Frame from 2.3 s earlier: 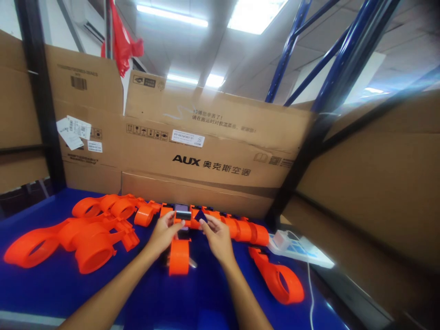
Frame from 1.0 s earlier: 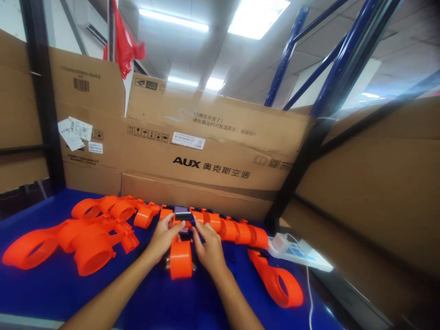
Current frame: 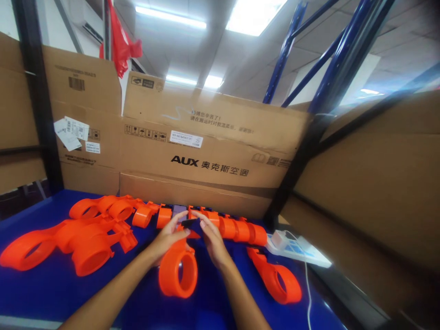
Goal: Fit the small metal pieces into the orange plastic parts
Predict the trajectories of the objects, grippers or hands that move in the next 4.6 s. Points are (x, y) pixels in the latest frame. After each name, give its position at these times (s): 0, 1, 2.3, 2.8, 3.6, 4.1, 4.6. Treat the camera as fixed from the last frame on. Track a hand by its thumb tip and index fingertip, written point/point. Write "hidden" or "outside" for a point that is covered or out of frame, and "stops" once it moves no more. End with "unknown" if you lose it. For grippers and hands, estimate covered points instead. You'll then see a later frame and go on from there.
orange tape dispenser body: (179, 266) (172, 253) (173, 255) (176, 254) (195, 245) (195, 241) (183, 222)
small blue plastic side plate: (190, 224) (175, 214) (174, 214) (175, 214) (181, 219) hidden hidden
left hand: (191, 229)/(189, 211) (176, 209)/(182, 209) (175, 211)/(187, 212) (175, 209)/(189, 216) (185, 223)/(183, 211) (185, 225)/(185, 206) (187, 226)/(184, 207)
right hand: (202, 220)/(194, 210) (210, 239)/(209, 234) (206, 219)/(199, 211) (205, 218)/(198, 209) (197, 227)/(195, 216) (197, 229)/(198, 213) (192, 238)/(198, 215)

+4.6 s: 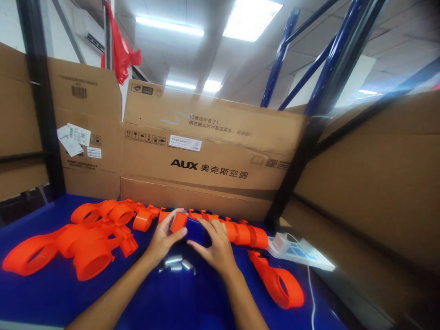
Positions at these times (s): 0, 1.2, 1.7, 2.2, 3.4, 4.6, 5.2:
orange tape dispenser body: (183, 225) (191, 232) (183, 221) hidden hidden (138, 224) (138, 224)
orange tape dispenser body: (143, 220) (143, 220) (143, 220) (146, 213) (141, 194) (189, 231) (180, 242)
large blue plastic side plate: (197, 233) (204, 216) (195, 212) hidden hidden hidden hidden
left hand: (186, 228)/(184, 210) (193, 241)/(191, 214) (185, 225)/(183, 205) (150, 216)/(148, 203) (145, 201)/(142, 186) (158, 206)/(164, 209) (176, 218)/(179, 211)
right hand: (192, 241)/(198, 217) (210, 220)/(195, 222) (181, 241)/(192, 213) unknown

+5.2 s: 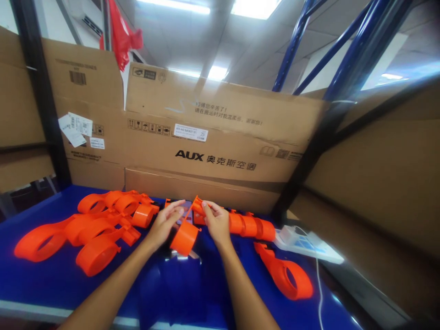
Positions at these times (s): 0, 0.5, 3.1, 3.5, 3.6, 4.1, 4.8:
orange tape dispenser body: (186, 234) (177, 236) hidden (179, 242) (178, 242) (177, 241) (178, 244)
right hand: (202, 202)/(199, 202) (195, 228)/(197, 232) (205, 209)/(205, 202) (206, 208)/(206, 202) (205, 208)/(206, 203) (204, 210)/(203, 206) (202, 211)/(201, 208)

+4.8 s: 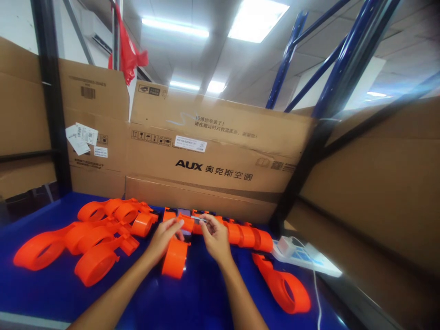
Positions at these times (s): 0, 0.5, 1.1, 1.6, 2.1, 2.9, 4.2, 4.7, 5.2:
orange tape dispenser body: (176, 254) (180, 254) (180, 253) (168, 239) (172, 243) (179, 250) (180, 262) stops
small metal blade: (198, 218) (192, 216) (186, 213) (173, 204) (178, 207) (182, 211) (185, 220) stops
black plastic blade cover: hidden hidden hidden hidden hidden (200, 221) (185, 223) stops
left hand: (182, 220)/(182, 230) (184, 221)/(187, 226) (183, 220)/(184, 231) (170, 209)/(171, 218) (174, 213)/(174, 221) (182, 220)/(182, 219) (187, 229)/(186, 225) stops
right hand: (201, 221)/(199, 217) (200, 219)/(198, 211) (196, 223)/(192, 215) (186, 239)/(181, 237) (183, 253)/(180, 251) (198, 226)/(198, 222) (212, 221)/(205, 220) (211, 244)/(213, 240) (200, 248)/(204, 244)

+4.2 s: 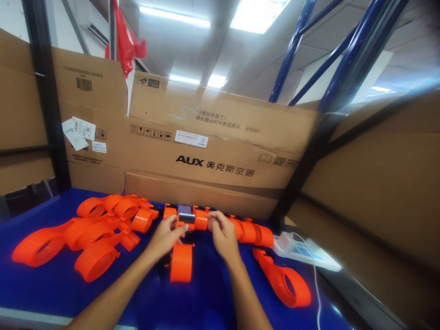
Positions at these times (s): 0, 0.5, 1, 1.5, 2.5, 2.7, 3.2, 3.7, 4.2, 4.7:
orange tape dispenser body: (181, 258) (182, 259) (182, 259) (182, 259) (181, 257) (181, 256) (181, 256) (177, 270) (177, 272) (175, 259)
small blue plastic side plate: hidden hidden hidden hidden (199, 223) (195, 223) (193, 223) (194, 225) (188, 226) (182, 217)
left hand: (189, 224)/(188, 221) (189, 226)/(188, 221) (189, 226)/(187, 221) (190, 225)/(187, 222) (189, 222)/(187, 221) (188, 221)/(185, 220) (188, 220)/(185, 219) (193, 231)/(193, 211) (193, 230)/(193, 218) (184, 217)/(188, 214)
right hand: (214, 217)/(207, 216) (213, 240)/(214, 235) (201, 243)/(206, 239) (204, 243)/(204, 243) (197, 223)/(201, 219) (194, 225)/(198, 223) (195, 227)/(197, 229) (203, 220)/(197, 212) (194, 223)/(199, 224) (214, 243)/(213, 239)

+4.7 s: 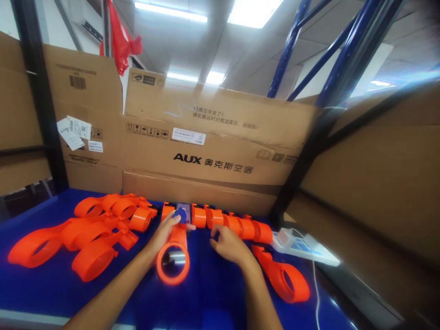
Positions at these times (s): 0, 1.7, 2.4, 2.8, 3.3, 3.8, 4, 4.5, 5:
orange tape dispenser body: (173, 258) hidden (197, 244) (197, 243) (188, 226) (182, 220) (181, 221) (202, 222) (196, 231)
black plastic blade cover: hidden hidden hidden hidden hidden hidden hidden (194, 210) (199, 199)
large blue plastic side plate: hidden (203, 220) (203, 224) (201, 223) (202, 228) (197, 229) (195, 230) (212, 216) (202, 214)
right hand: (213, 240)/(212, 237) (208, 215)/(203, 204) (197, 229)/(195, 215) (198, 229)/(196, 214) (193, 236)/(198, 214) (191, 236)/(195, 214) (190, 237)/(195, 214) (209, 221)/(212, 206) (210, 216)/(199, 212)

